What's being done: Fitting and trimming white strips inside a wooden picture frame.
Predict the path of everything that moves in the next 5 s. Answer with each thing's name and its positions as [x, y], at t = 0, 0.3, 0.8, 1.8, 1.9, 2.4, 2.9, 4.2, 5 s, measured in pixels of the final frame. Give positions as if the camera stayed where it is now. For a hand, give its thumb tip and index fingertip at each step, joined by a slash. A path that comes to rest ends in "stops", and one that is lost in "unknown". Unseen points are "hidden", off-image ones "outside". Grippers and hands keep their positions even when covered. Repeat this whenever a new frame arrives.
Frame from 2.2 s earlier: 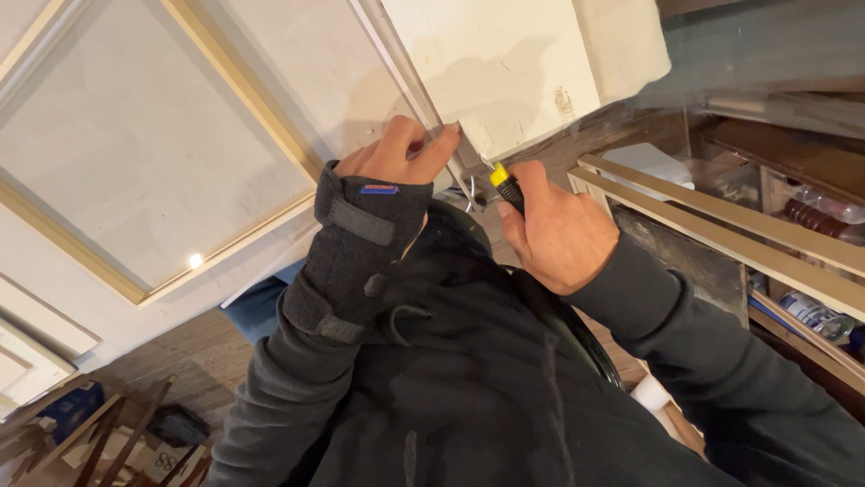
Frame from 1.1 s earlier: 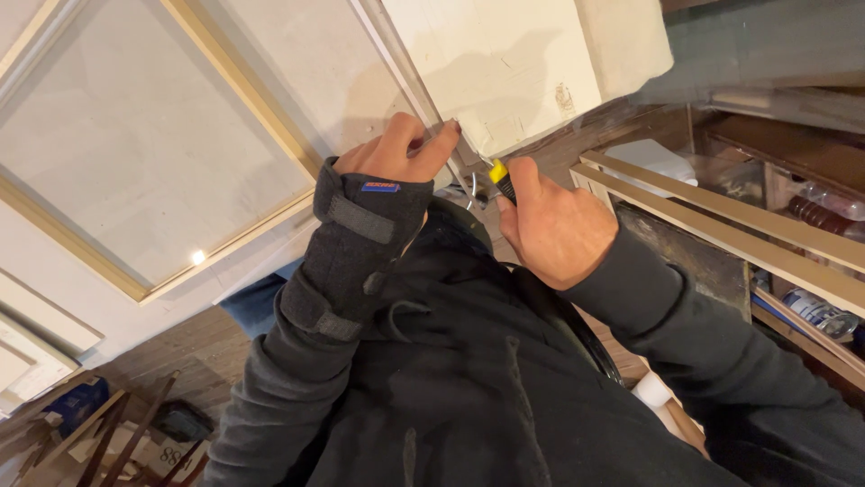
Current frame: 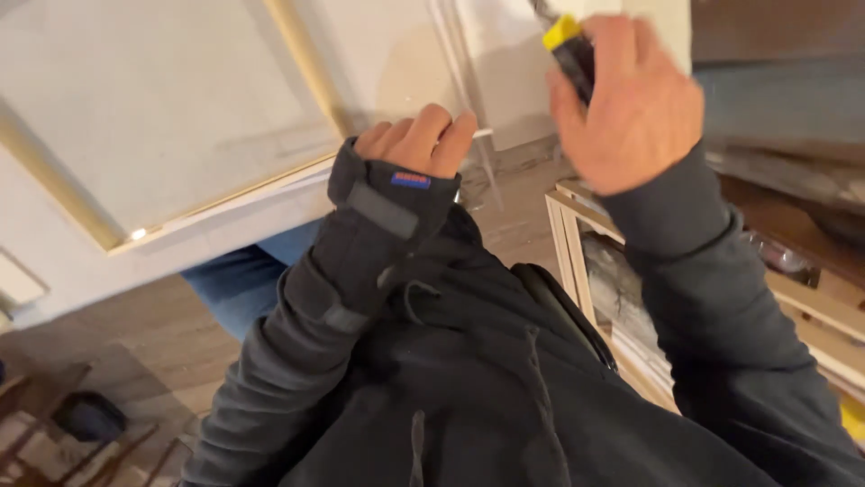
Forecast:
yellow and black utility knife: [576, 62] [551, 22] outside hidden hidden hidden hidden [526, 198] [473, 176]
thin white plastic strip: [308, 180] [274, 231] [208, 334] [167, 299] [168, 298] [169, 295] [168, 293] [322, 223] [354, 182]
left hand: [451, 143]/[465, 117] [393, 176]/[411, 151] [336, 234]/[347, 201] [324, 302]/[302, 295] [324, 303]/[302, 295] [327, 303]/[308, 301] [329, 310]/[305, 311] [306, 240]/[321, 231] [357, 201]/[358, 179]
right hand: [561, 77]/[593, 43] [533, 69]/[546, 10] [534, 31]/outside [333, 286]/[360, 274] [336, 285]/[364, 272] [347, 286]/[371, 274] [352, 284]/[372, 275] [466, 214]/[471, 193] [454, 196]/[453, 158]

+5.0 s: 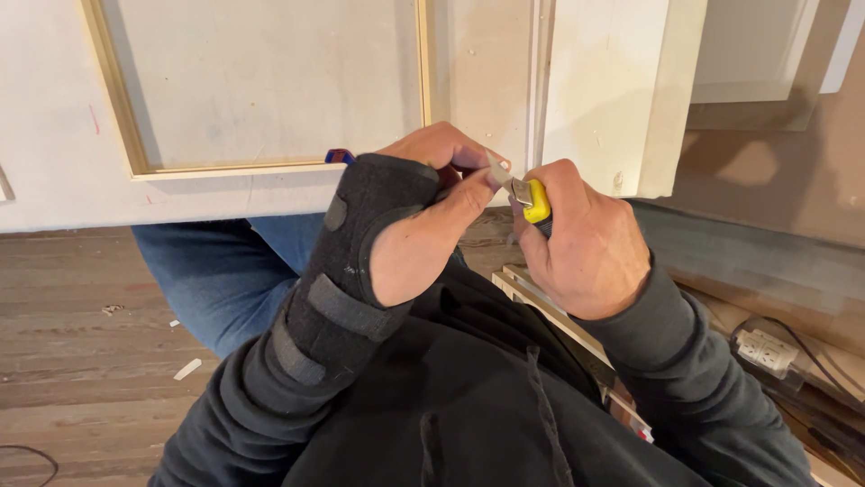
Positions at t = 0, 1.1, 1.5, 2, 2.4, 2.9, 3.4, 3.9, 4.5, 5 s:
yellow and black utility knife: [535, 203] [543, 217] [544, 223] [617, 110] [635, 116] stops
thin white plastic strip: [484, 168] [482, 187] [474, 200] [501, 168] [412, 149] [257, 137] [245, 141] [257, 151] [257, 153] [268, 161]
left hand: [484, 183]/[484, 168] [496, 197]/[497, 186] [497, 207]/[501, 195] [481, 173]/[493, 164] [351, 90]/[364, 79] [114, 140]/[106, 135] [138, 174]/[115, 147] [112, 174]/[108, 165] [118, 180]/[120, 168] [114, 187]/[126, 180]
right hand: [518, 214]/[537, 181] [524, 222]/[545, 195] [522, 222]/[542, 201] [601, 125]/[629, 80] [467, 224]/[468, 197] [409, 136]/[402, 124] [366, 133]/[365, 121] [391, 149]/[384, 116] [397, 172]/[396, 145] [409, 172]/[417, 154]

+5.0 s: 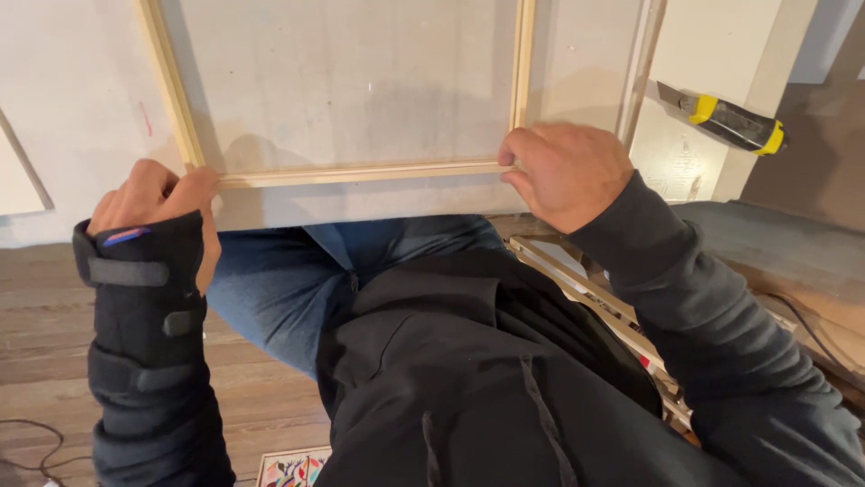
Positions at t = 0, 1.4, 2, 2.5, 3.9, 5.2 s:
thin white plastic strip: [359, 168] [389, 175] [349, 170] [347, 163] [364, 110] [418, 166]
light wooden picture frame: [346, 61] [346, 61] [346, 61] [346, 61] [355, 52] outside
left hand: [195, 196]/[208, 188] [379, 187]/[369, 196] [330, 178]/[314, 177] [302, 173]/[284, 180] [395, 193]/[405, 165] [406, 177]/[406, 164]
right hand: [504, 179]/[515, 161] [482, 171]/[490, 163] [480, 161]/[483, 154] [483, 156]/[479, 145] [523, 151]/[524, 140] [520, 175]/[526, 166]

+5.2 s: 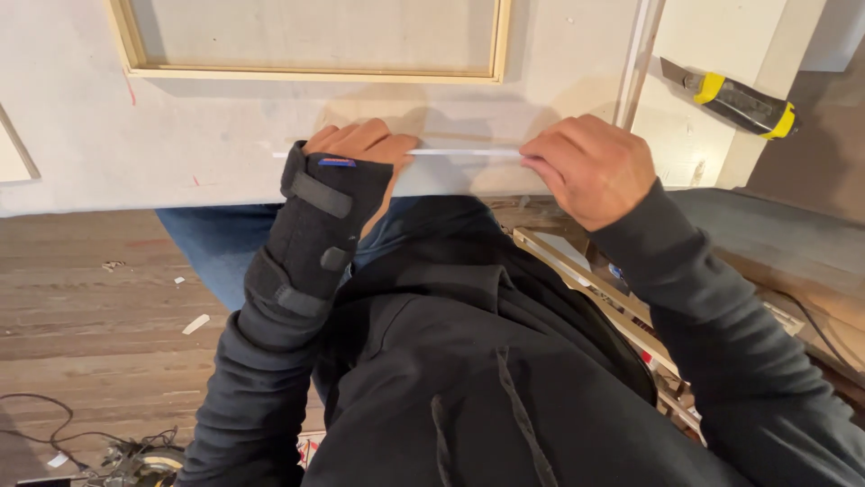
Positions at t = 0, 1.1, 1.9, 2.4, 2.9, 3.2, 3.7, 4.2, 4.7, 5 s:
yellow and black utility knife: [738, 103] [776, 101] [757, 251] [848, 225] [855, 226] [832, 226] [823, 230] [816, 225] [836, 225] [832, 226]
thin white plastic strip: [422, 152] [391, 147] [390, 159] stops
left hand: [409, 162]/[410, 149] [288, 178]/[286, 152] [596, 242]/[594, 237] [677, 231]/[659, 228] [622, 186]/[650, 167] [611, 186]/[648, 173] [612, 182]/[640, 169] [614, 179]/[648, 168] [603, 180]/[641, 173] [603, 177]/[631, 173]
right hand: [527, 163]/[533, 153] [708, 118]/[740, 82] [659, 277]/[667, 223] [672, 240]/[667, 205] [701, 189]/[716, 182] [681, 186]/[702, 182] [671, 185]/[698, 182] [666, 184]/[689, 182] [681, 187]/[701, 182] [678, 186]/[702, 184]

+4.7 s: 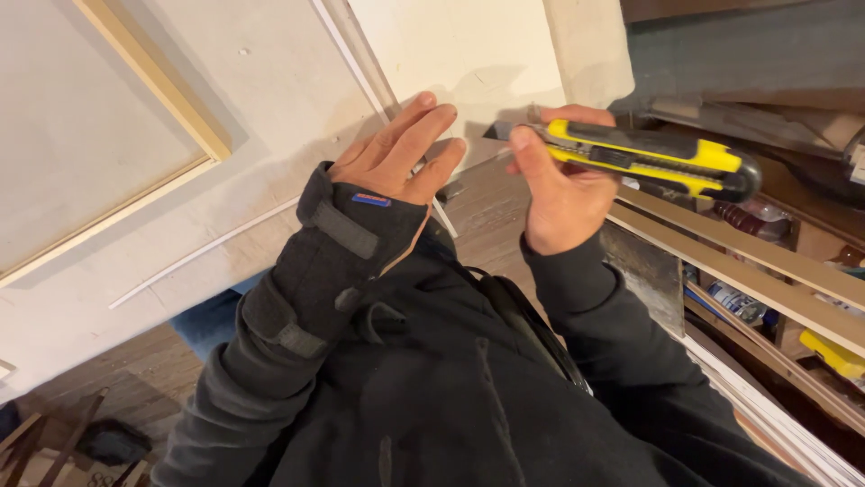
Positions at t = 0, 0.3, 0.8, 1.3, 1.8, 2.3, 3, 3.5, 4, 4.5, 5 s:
yellow and black utility knife: [632, 156] [635, 157] [616, 169] [612, 172] [611, 167] [611, 170] [681, 121] [641, 152] [656, 166] [628, 183] [621, 186]
left hand: [422, 168]/[456, 143] [424, 163]/[451, 145] [429, 159]/[454, 143] [433, 152]/[459, 138] [432, 161]/[462, 138] [432, 149]/[458, 137] [436, 143]/[459, 115] [490, 180]/[487, 160] [450, 182]/[456, 146] [444, 162]/[473, 138] [448, 159]/[474, 133]
right hand: [519, 134]/[550, 113] [520, 133]/[553, 115] [503, 143]/[536, 123] [500, 143]/[533, 126] [504, 138]/[538, 119] [497, 144]/[530, 129] [559, 103]/[590, 88] [531, 166]/[551, 143] [540, 132]/[571, 133] [519, 139]/[552, 144] [510, 137]/[544, 142]

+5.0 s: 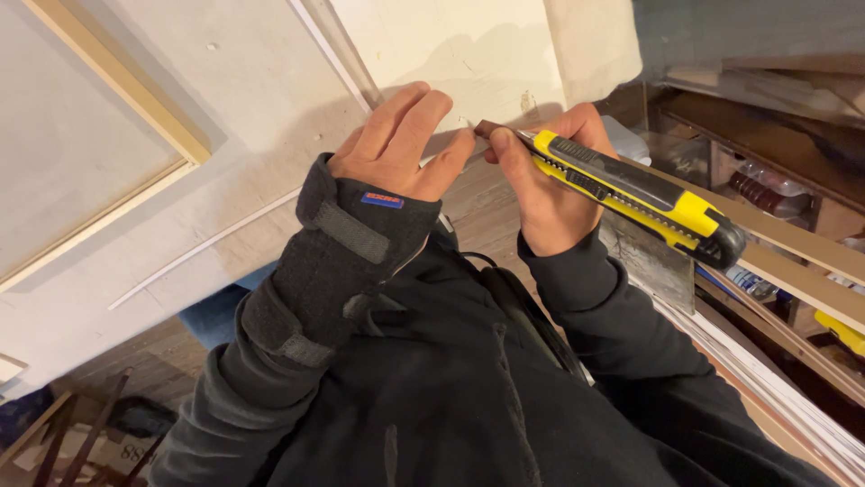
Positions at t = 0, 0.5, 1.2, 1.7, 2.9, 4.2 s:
yellow and black utility knife: [619, 189] [621, 184] [620, 191] [612, 197] [635, 163] [648, 166]
tiny white strip offcut: [470, 124] [470, 127] [470, 127] [470, 127] [396, 168] hidden
left hand: [439, 161]/[464, 135] [426, 173]/[426, 164] [427, 165]/[421, 164] [429, 172]/[422, 162] [400, 180]/[388, 179] [421, 183]/[398, 197]
right hand: [502, 138]/[538, 143] [506, 135]/[542, 141] [505, 135]/[541, 140] [502, 135]/[537, 142] [507, 126]/[546, 129] [515, 127]/[554, 129]

